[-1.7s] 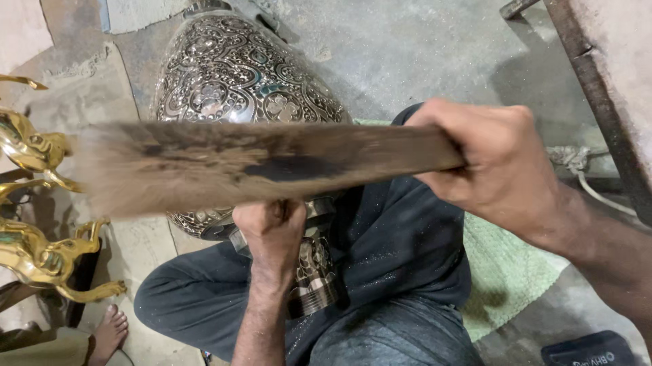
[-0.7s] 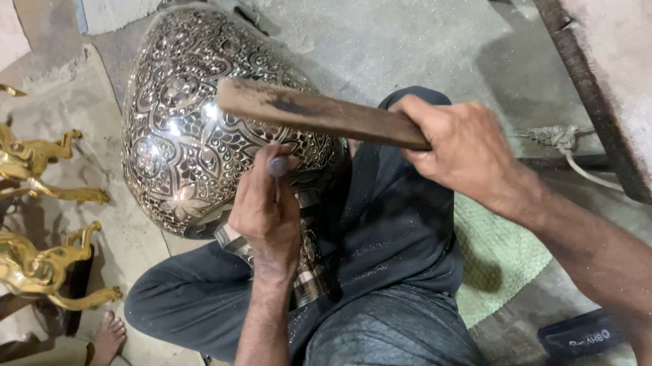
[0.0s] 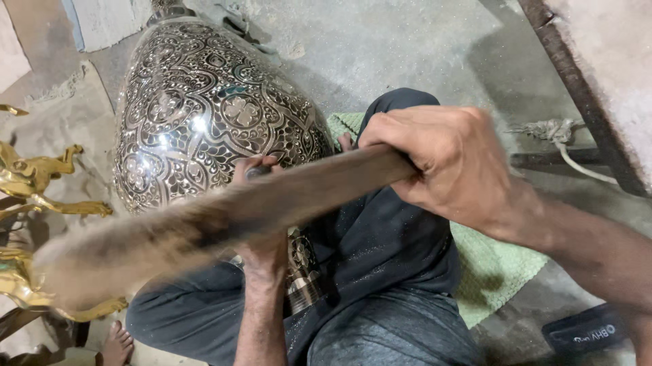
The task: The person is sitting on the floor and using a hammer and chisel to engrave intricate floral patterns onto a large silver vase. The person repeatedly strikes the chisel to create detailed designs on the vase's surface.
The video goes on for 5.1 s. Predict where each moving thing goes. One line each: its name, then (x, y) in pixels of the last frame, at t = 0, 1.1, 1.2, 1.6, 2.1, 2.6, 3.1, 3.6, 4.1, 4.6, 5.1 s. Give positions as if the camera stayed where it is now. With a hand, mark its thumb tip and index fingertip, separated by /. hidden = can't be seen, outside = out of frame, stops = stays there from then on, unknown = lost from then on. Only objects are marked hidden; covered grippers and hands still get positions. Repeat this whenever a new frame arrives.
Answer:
flat wooden mallet stick: (280, 201) (280, 186) (295, 171) (298, 172) (300, 161) (338, 114) (362, 112) (431, 117) (363, 135) (350, 127) (436, 206)
small dark metal chisel: (258, 174) hidden hidden hidden (265, 200) (265, 165) (285, 145) (289, 152) (293, 155) (200, 203) (128, 342)
left hand: (271, 171)/(264, 160) (265, 182)/(266, 180) (265, 181)/(265, 182) (265, 187)/(267, 188) (263, 188)/(266, 180) (268, 179)/(262, 151) (268, 158)/(276, 139) (275, 159)/(276, 140) (272, 160)/(282, 139) (220, 201)/(195, 193) (138, 331)/(122, 337)
right hand: (375, 140)/(378, 148) (374, 151)/(380, 152) (372, 159)/(375, 159) (371, 151)/(375, 156) (383, 136)/(376, 140) (381, 162)/(384, 144) (394, 167)/(392, 145) (383, 157)/(394, 155) (386, 159)/(398, 145) (381, 176)/(390, 158) (455, 245)/(455, 209)

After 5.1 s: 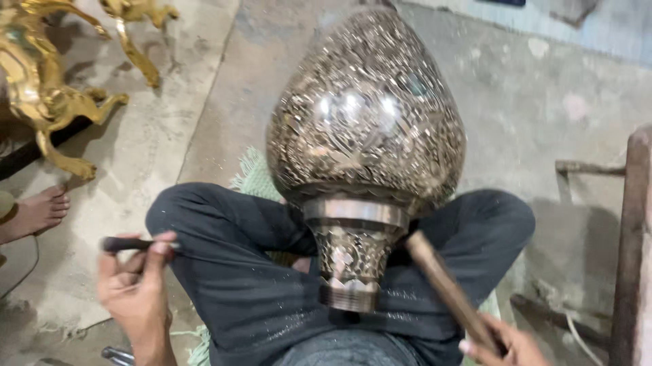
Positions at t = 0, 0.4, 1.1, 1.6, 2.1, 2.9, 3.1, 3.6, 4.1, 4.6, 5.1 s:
flat wooden mallet stick: (458, 300) (432, 318) (515, 138) (377, 88) (298, 122) (292, 133) (292, 128) (294, 128) (293, 132) (297, 129) (319, 105)
small dark metal chisel: (141, 245) (163, 210) (261, 147) (272, 156) (278, 196) (285, 198) (291, 206) (289, 210) (294, 211) (292, 215) (288, 160)
left hand: (161, 240)/(137, 234) (181, 212)/(169, 201) (278, 153)/(263, 133) (294, 159)/(276, 137) (304, 177)/(294, 168) (304, 174)/(296, 173) (305, 187)/(300, 185) (307, 195)/(302, 196) (313, 196)/(302, 195) (315, 190)/(309, 184) (305, 167)/(299, 150)
right hand: (463, 342)/(471, 312) (456, 320)/(432, 303) (554, 179)/(553, 136) (440, 63)/(450, 57) (344, 92)/(339, 83) (354, 120)/(350, 103) (330, 107)/(334, 96) (323, 101)/(330, 92) (337, 91)/(353, 87) (352, 88)/(364, 84) (387, 97)/(392, 72)

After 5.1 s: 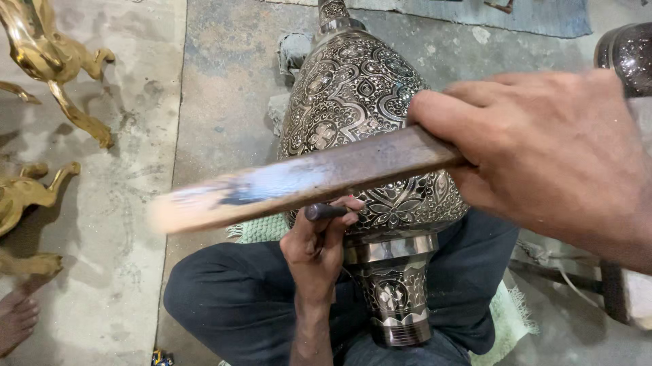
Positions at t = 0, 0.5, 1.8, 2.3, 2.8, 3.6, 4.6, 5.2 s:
flat wooden mallet stick: (372, 163) (385, 166) (376, 205) (361, 216) (361, 242) (347, 245) (328, 225) (350, 233)
small dark metal chisel: (328, 211) (322, 220) (313, 257) (315, 241) (317, 225) hidden hidden (306, 215)
left hand: (345, 214)/(340, 201) (337, 223)/(331, 207) (335, 232)/(322, 219) (330, 226)/(329, 218) (332, 223)/(327, 209) (313, 221)/(303, 206) (313, 223)/(300, 208) (321, 228)/(311, 206)
right hand: (449, 154)/(448, 131) (460, 156)/(451, 138) (401, 166)/(409, 157) (430, 178)/(432, 162) (449, 177)/(444, 166) (454, 185)/(448, 148) (449, 194)/(424, 178) (441, 208)/(432, 186)

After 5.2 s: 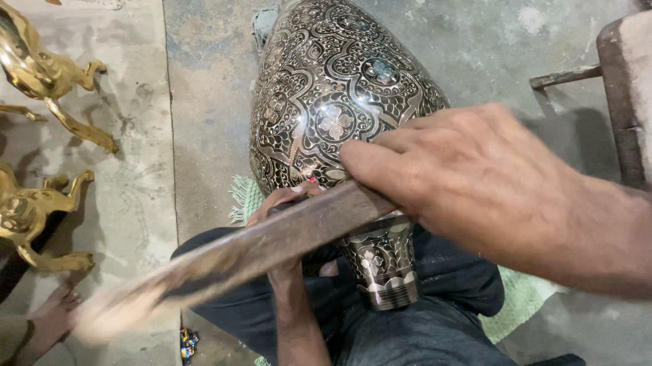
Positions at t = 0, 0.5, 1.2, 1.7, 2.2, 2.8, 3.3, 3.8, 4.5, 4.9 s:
flat wooden mallet stick: (311, 224) (311, 218) (361, 169) (392, 129) (359, 144) (344, 192) (322, 180) (290, 246) (307, 233) (321, 219)
small dark metal chisel: (288, 204) hidden hidden (266, 193) (286, 193) (270, 218) (274, 212) (269, 209) hidden hidden
left hand: (307, 215)/(292, 194) (302, 223)/(291, 197) (266, 197)/(256, 184) (286, 194)/(269, 179) (293, 188)/(288, 175) (293, 193)/(288, 180) (284, 193)/(263, 190) (298, 215)/(270, 201) (289, 219)/(273, 201) (290, 213)/(272, 200)
right hand: (407, 188)/(397, 164) (371, 175)/(368, 149) (407, 137)/(402, 119) (464, 165)/(454, 126) (438, 166)/(415, 130) (424, 179)/(420, 169) (410, 169)/(406, 159) (386, 192)/(379, 178) (371, 186)/(361, 153) (389, 172)/(383, 147)

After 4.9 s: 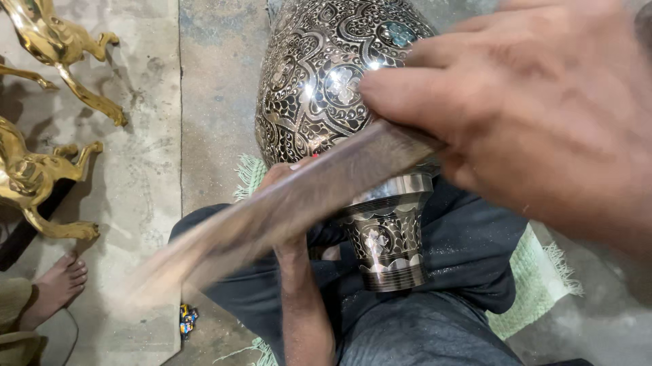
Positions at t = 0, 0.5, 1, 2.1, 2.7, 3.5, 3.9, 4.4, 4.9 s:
flat wooden mallet stick: (341, 175) (413, 87) (398, 108) (314, 205) (337, 181) (343, 177) (320, 198) (317, 203) (339, 190)
small dark metal chisel: hidden (258, 181) (309, 194) hidden hidden hidden hidden hidden hidden
left hand: (305, 187)/(287, 172) (280, 177)/(254, 173) (324, 178)/(309, 172) (324, 197)/(308, 189) (324, 180)/(308, 174) (334, 189)/(313, 178) (332, 188)/(310, 179) (332, 188)/(308, 182) (323, 176)/(300, 179)
right hand: (417, 124)/(412, 94) (473, 108)/(487, 66) (456, 83)/(459, 65) (329, 161)/(360, 140) (337, 148)/(382, 130) (371, 146)/(420, 128) (354, 159)/(391, 144) (334, 164)/(368, 143) (316, 165)/(353, 139)

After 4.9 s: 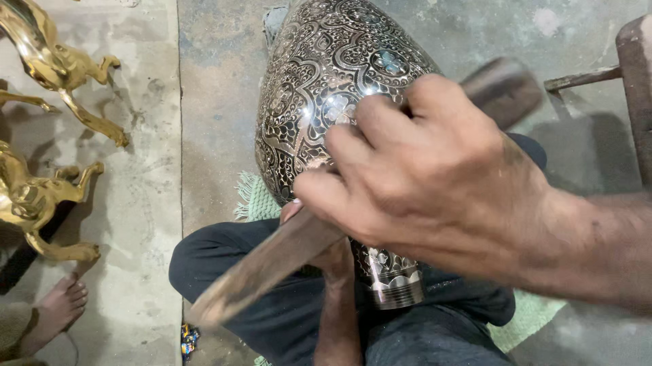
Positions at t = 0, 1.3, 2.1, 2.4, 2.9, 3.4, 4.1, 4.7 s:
flat wooden mallet stick: (331, 219) (363, 200) (335, 240) (371, 207) (407, 146) (470, 178) (493, 187) (461, 162)
small dark metal chisel: hidden hidden hidden hidden (202, 199) (357, 148) (369, 164) (357, 152)
left hand: (318, 194)/(296, 197) (340, 212)/(307, 207) (347, 213)/(314, 208) (346, 212)/(311, 207) (230, 191)/(196, 185) (346, 169)/(358, 136) (351, 169)/(373, 149) (344, 165)/(358, 139)
right hand: (309, 195)/(343, 171) (357, 182)/(394, 179) (360, 204)/(399, 178) (349, 181)/(397, 172) (484, 166)/(492, 147) (472, 239)/(497, 210) (490, 237)/(504, 209) (477, 215)/(490, 182)

